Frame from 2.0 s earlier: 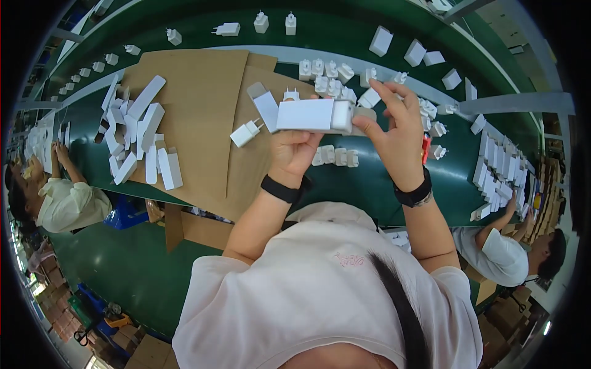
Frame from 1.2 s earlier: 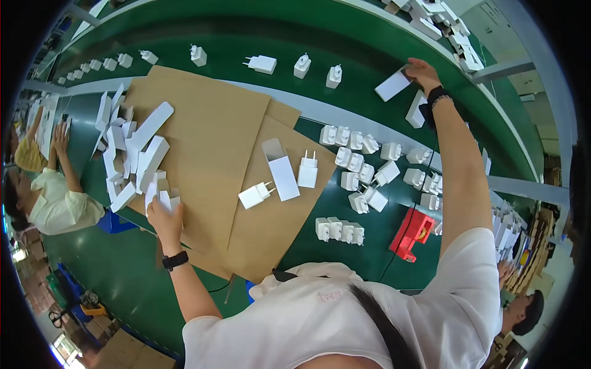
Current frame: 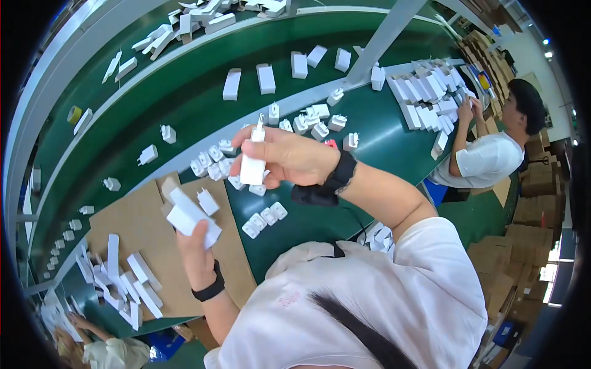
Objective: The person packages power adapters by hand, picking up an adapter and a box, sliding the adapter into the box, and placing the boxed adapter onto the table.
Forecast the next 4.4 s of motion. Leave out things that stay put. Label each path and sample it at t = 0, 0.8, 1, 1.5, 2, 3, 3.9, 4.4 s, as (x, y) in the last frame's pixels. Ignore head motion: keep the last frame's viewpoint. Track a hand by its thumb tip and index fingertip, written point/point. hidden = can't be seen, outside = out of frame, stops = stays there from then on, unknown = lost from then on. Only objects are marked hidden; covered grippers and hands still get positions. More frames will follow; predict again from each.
white cardboard box: (194, 220) (240, 199) (227, 197) (229, 106) (264, 85) stops
white cardboard box: (141, 268) (141, 268) (141, 268) (141, 268) (138, 260) (189, 211) (214, 131) (221, 119)
white power adapter: (253, 159) (197, 232) (178, 220) hidden hidden hidden hidden hidden
white power adapter: (168, 134) (168, 134) (168, 134) (168, 134) (196, 116) (205, 195) hidden hidden
white power adapter: (148, 155) (148, 155) (148, 155) (148, 155) (148, 155) (148, 155) (148, 155) (201, 119)
left hand: (199, 219)/(196, 204) (259, 214)/(226, 183) (251, 205)/(217, 183) (171, 220)/(148, 218) (151, 263)/(138, 266) (170, 211)/(190, 193) (181, 221)/(182, 213) (153, 283)/(135, 285)
right hand: (251, 137)/(239, 149) (241, 189)/(232, 164) (242, 173)/(228, 162) (226, 98)/(221, 75) (206, 121)/(202, 104) (232, 200)/(220, 174) (207, 116)/(191, 95) (213, 109)/(199, 96)

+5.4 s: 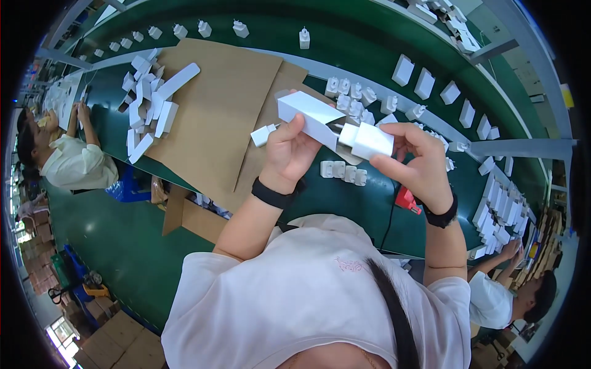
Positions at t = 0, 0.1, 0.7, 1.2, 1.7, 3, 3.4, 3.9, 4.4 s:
white cardboard box: (309, 117) (310, 116) (310, 92) (376, 58) (435, 93) stops
white cardboard box: (177, 82) (177, 82) (177, 82) (182, 77) (226, 70) (345, 163) (324, 106) (365, 53) (386, 56)
white cardboard box: (140, 149) (140, 149) (140, 149) (140, 149) (140, 149) (140, 149) (140, 149) (152, 153) (209, 121)
white power adapter: (368, 140) (365, 135) (339, 98) hidden hidden hidden hidden hidden hidden
white power adapter: (304, 39) (304, 39) (304, 39) (304, 39) (304, 39) (372, 153) hidden hidden hidden
white power adapter: (240, 30) (240, 30) (240, 30) (240, 30) (240, 30) (240, 30) (240, 30) (240, 30) (286, 28)
left hand: (299, 113)/(299, 91) (303, 118)/(294, 89) (302, 107)/(306, 77) (190, 85)/(184, 69) (215, 59)/(224, 61) (353, 160)/(349, 120) (335, 115)/(324, 83) (155, 156)/(144, 140) (194, 113)/(186, 100)
right hand: (376, 162)/(383, 130) (368, 159)/(380, 131) (357, 129)/(373, 82) (393, 59)/(385, 38) (334, 56)/(335, 32) (393, 140)/(372, 113) (352, 114)/(351, 52) (374, 44)/(385, 33) (308, 38)/(316, 36)

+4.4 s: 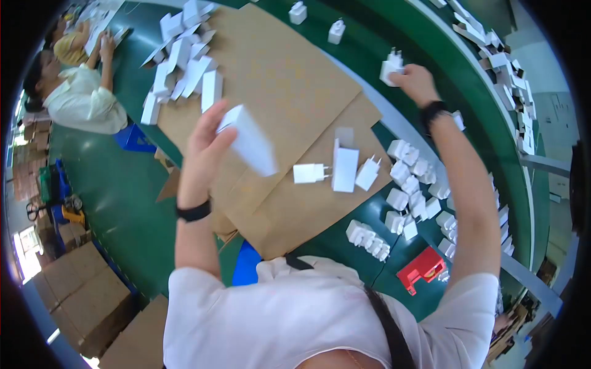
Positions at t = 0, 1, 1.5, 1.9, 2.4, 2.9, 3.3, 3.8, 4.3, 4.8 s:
white cardboard box: (248, 140) (375, 221) (417, 76) (426, 100) (437, 96) stops
white cardboard box: (211, 90) (211, 90) (211, 90) (217, 82) (210, 81) (266, 149) (359, 209) (367, 239) (356, 229) (359, 231)
white power adapter: (392, 70) (431, 288) hidden hidden hidden hidden hidden hidden hidden hidden
white power adapter: hidden hidden (406, 179) (406, 179) (406, 179) (410, 179) (445, 292) (408, 297) (393, 282) (394, 287)
left hand: (232, 129)/(225, 103) (344, 271)/(369, 201) (395, 116)/(404, 57) (236, 90)/(230, 71) (225, 92)/(204, 83) (283, 160)/(261, 127) (360, 209)/(369, 186) (369, 242)/(367, 214) (351, 229)/(363, 219) (355, 235)/(362, 218)
right hand: (393, 76)/(401, 76) (436, 250)/(441, 227) (476, 140)/(486, 69) (445, 102)/(442, 95) (412, 191)/(422, 186) (405, 185)/(417, 180) (452, 292)/(454, 255) (393, 293)/(419, 279) (387, 287)/(394, 289) (391, 285)/(413, 275)

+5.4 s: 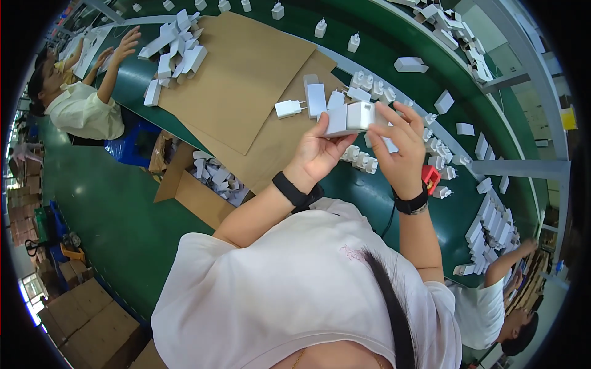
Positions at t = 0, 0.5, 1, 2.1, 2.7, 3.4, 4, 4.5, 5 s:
white cardboard box: (335, 120) (358, 104) (401, 70) (412, 70) stops
white cardboard box: hidden hidden hidden (165, 72) (340, 162) (341, 145) (402, 57) stops
white cardboard box: hidden hidden hidden hidden hidden hidden (197, 53) (305, 45) (344, 67)
white power adapter: (354, 42) (354, 42) (354, 42) (465, 100) (404, 174) (360, 132) hidden hidden hidden
white power adapter: (320, 29) (320, 29) (320, 29) (320, 29) (320, 29) (320, 29) (320, 29) (368, 16) (382, 7)
left hand: (321, 110)/(338, 111) (333, 117)/(331, 107) (170, 87)/(157, 80) (181, 84)/(171, 79) (340, 171)/(345, 145) (352, 158)/(344, 123) (194, 62)/(191, 40) (303, 56)/(286, 34) (339, 59)/(353, 58)
right hand: (373, 131)/(375, 125) (382, 101)/(407, 69) (404, 57)/(404, 42) (459, 118)/(462, 99) (406, 181)/(414, 162) (388, 144)/(404, 111) (405, 56)/(405, 50) (372, 50)/(376, 39) (393, 58)/(391, 34)

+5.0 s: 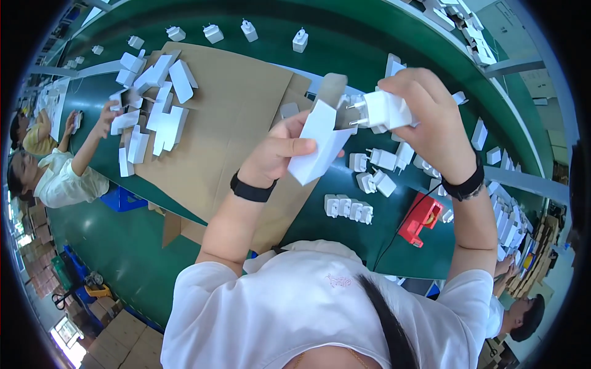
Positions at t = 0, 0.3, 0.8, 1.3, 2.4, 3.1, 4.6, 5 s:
white cardboard box: (319, 143) (347, 138) (351, 152) (349, 134) (369, 152) (288, 128) (409, 207) (431, 99)
white power adapter: (383, 110) (391, 136) (395, 136) (369, 106) (357, 128) hidden hidden hidden
left hand: (310, 142)/(330, 114) (342, 168)/(345, 116) (358, 168)/(353, 114) (361, 158)/(348, 102) (373, 175)/(364, 112) (275, 132)/(278, 104) (350, 198)/(341, 169) (215, 142)/(203, 131)
right hand: (390, 118)/(387, 87) (395, 151)/(380, 108) (379, 160)/(393, 124) (396, 143)/(395, 101) (409, 167)/(410, 97) (340, 122)/(320, 92) (434, 180)/(413, 97) (428, 96)/(426, 85)

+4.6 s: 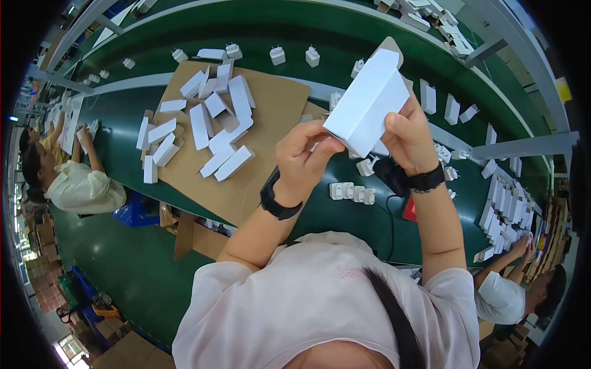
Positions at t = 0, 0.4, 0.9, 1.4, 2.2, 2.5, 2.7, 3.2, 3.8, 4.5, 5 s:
white cardboard box: (367, 103) (415, 92) (421, 97) (426, 103) (426, 103) (426, 103) (426, 103) (426, 103) hidden hidden hidden
white cardboard box: (242, 96) (242, 96) (244, 87) (333, 124) (350, 203) (366, 213) (372, 220) (378, 189) (411, 97) (420, 105) (420, 105)
white cardboard box: hidden hidden hidden (235, 135) (235, 135) (235, 135) (235, 135) (235, 135) (237, 136) (304, 146) (334, 185)
white power adapter: (358, 68) (358, 68) (367, 60) (398, 122) (425, 262) (439, 302) (428, 307) hidden hidden hidden hidden
white power adapter: (312, 57) (312, 57) (312, 57) (312, 57) (312, 57) (312, 57) (312, 57) (312, 57) (312, 57) (407, 98) (408, 212)
left hand: (342, 147)/(331, 123) (231, 140)/(221, 131) (257, 103)/(236, 92) (311, 140)/(331, 121) (346, 215)/(343, 183) (371, 236)/(360, 198) (374, 241)/(368, 207) (377, 210)/(365, 175) (239, 146)/(234, 129) (300, 131)/(296, 116) (348, 203)/(342, 166)
right hand: (397, 110)/(379, 71) (414, 91)/(412, 84) (375, 78)/(380, 66) (400, 167)/(394, 133) (394, 224)/(409, 203) (418, 223)/(433, 203) (422, 225)/(419, 213) (401, 199)/(408, 146) (409, 76)/(414, 58) (414, 90)/(407, 80) (411, 199)/(417, 170)

